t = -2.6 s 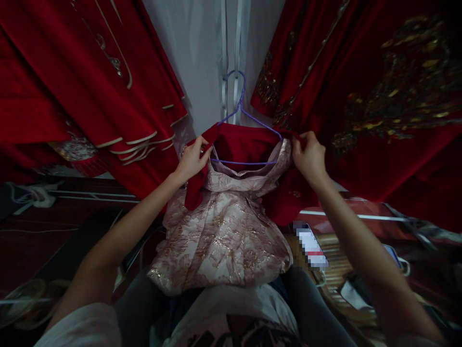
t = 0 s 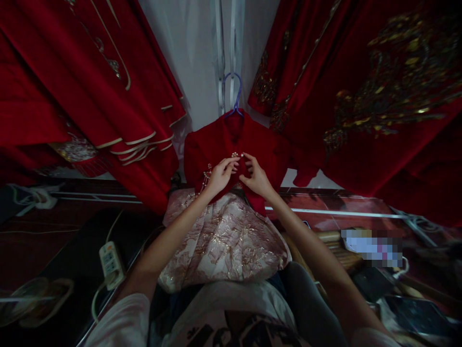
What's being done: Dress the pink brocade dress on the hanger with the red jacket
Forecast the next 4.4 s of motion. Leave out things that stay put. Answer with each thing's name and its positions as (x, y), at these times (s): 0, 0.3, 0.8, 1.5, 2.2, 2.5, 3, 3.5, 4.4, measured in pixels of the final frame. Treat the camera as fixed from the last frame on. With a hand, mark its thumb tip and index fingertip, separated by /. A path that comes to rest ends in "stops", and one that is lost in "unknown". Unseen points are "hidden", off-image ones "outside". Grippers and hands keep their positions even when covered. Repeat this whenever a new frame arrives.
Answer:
left hand: (234, 164)/(239, 160) (238, 177)/(244, 182) (204, 173)/(208, 174) (202, 172)/(205, 169) (207, 169)/(209, 167) (209, 169)/(207, 166) (210, 170)/(209, 166) (209, 171)/(209, 167) (214, 194)/(212, 185)
right hand: (240, 175)/(243, 155) (247, 173)/(246, 162) (225, 184)/(222, 176) (226, 190)/(223, 177) (215, 174)/(217, 167) (214, 171)/(213, 167) (216, 170)/(214, 166) (217, 170)/(214, 166) (231, 196)/(234, 188)

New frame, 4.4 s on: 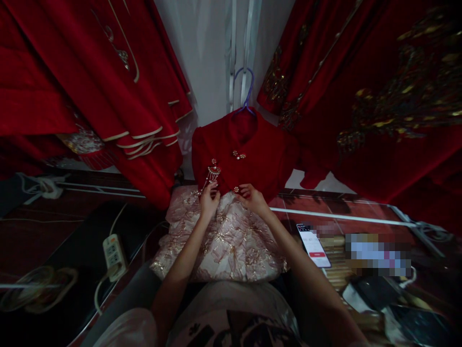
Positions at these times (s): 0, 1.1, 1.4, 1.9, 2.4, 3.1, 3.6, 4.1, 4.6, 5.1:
left hand: (220, 192)/(218, 183) (218, 186)/(216, 182) (215, 184)/(214, 182) (216, 185)/(215, 182) (212, 188)/(211, 182) (220, 188)/(218, 187) (221, 190)/(217, 190) (220, 191)/(218, 190) (224, 190)/(220, 189) (217, 165)/(220, 162)
right hand: (237, 195)/(240, 187) (224, 182)/(225, 179) (223, 183)/(224, 179) (220, 182)/(221, 180) (226, 190)/(227, 184) (225, 189)/(225, 188) (226, 191)/(225, 190) (226, 191)/(225, 190) (229, 192)/(229, 190) (234, 195)/(233, 194)

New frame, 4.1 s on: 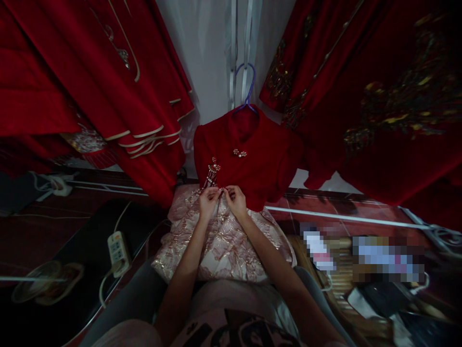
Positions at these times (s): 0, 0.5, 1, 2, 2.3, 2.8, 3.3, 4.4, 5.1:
red jacket with gold clasps: (243, 156) (243, 156) (244, 156) (245, 156) (246, 157) (247, 159) (250, 134) (286, 183) (195, 198)
pink brocade dress: (224, 236) (224, 236) (224, 236) (224, 236) (224, 236) (224, 236) (224, 236) (224, 236) (231, 229)
left hand: (221, 191)/(218, 190) (224, 189)/(221, 188) (217, 164)/(221, 161) (243, 154)/(243, 152) (245, 157)/(248, 154) (242, 148)/(241, 144) (202, 137)/(198, 121) (202, 180)/(197, 177) (207, 135)/(209, 133)
right hand: (226, 190)/(226, 189) (229, 191)/(229, 190) (234, 195)/(234, 193) (233, 193)/(232, 192) (233, 192)/(233, 191) (245, 166)/(243, 166) (250, 148)/(272, 135) (291, 129)/(298, 146) (301, 133)/(301, 128)

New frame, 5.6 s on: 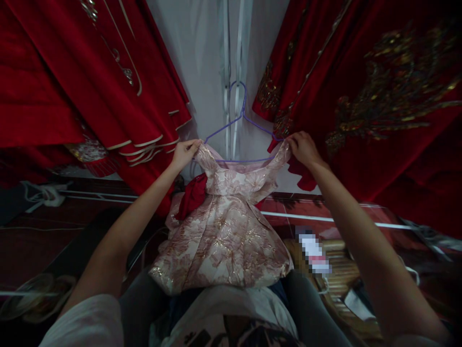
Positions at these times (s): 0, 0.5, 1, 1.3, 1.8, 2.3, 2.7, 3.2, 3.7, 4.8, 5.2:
red jacket with gold clasps: (193, 196) (193, 196) (193, 196) (193, 196) (193, 196) (193, 196) (193, 196) (193, 196) (193, 196) (193, 190) (196, 173)
left hand: (200, 142)/(202, 142) (192, 151)/(193, 155) (206, 159)/(206, 164) (238, 167)/(239, 167) (241, 175)/(242, 175) (250, 176)/(251, 176) (214, 155)/(217, 157) (190, 152)/(193, 156) (195, 162)/(199, 159) (203, 174)/(204, 168) (196, 145)/(195, 149)
right hand: (289, 140)/(285, 141) (295, 142)/(292, 142) (288, 169)/(286, 170) (287, 150)/(282, 149) (307, 150)/(303, 153) (294, 135)/(290, 133) (286, 134)/(281, 136) (285, 135)/(282, 137) stops

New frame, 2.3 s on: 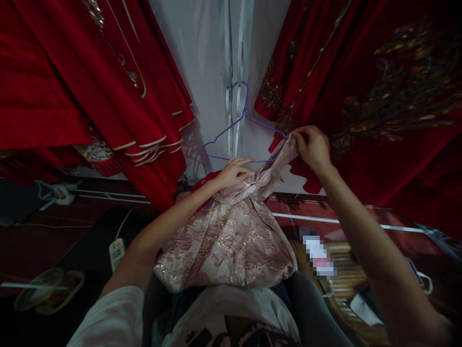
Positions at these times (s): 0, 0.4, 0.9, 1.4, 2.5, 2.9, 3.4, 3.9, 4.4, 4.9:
red jacket with gold clasps: (202, 185) (202, 185) (202, 185) (202, 185) (192, 191) (194, 175) (214, 167) (213, 158) (220, 153) (233, 148)
left hand: (252, 176)/(254, 176) (217, 155)/(219, 158) (193, 153)/(196, 156) (198, 162)/(201, 160) (205, 174)/(207, 168) (199, 145)/(198, 149) (220, 127)/(218, 131) (217, 125)/(216, 130) (210, 122)/(213, 128) (206, 119)/(212, 125)
right hand: (297, 134)/(292, 133) (288, 134)/(284, 135) (287, 134)/(285, 137) (286, 134)/(285, 139) (284, 135)/(285, 140) (286, 134)/(288, 139) (285, 136)/(286, 142) (244, 143)/(248, 147) (234, 154)/(235, 158) (246, 132)/(257, 127)

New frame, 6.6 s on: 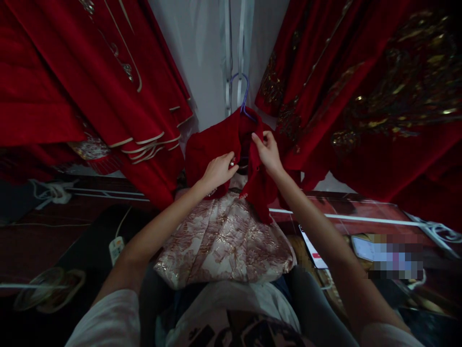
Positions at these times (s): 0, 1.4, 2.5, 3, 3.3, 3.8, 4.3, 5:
left hand: (236, 166)/(235, 164) (234, 163)/(236, 160) (240, 162)/(241, 162) (240, 168)/(242, 162) (242, 172)/(242, 176) (224, 178)/(219, 177) (219, 175)/(217, 173) (218, 173)/(213, 167)
right hand: (252, 133)/(257, 138) (245, 158)/(248, 157) (245, 157)/(242, 151) (249, 174)/(244, 152) (256, 171)/(257, 163) (239, 178)/(237, 174) (225, 179)/(225, 173) (225, 169)/(222, 164)

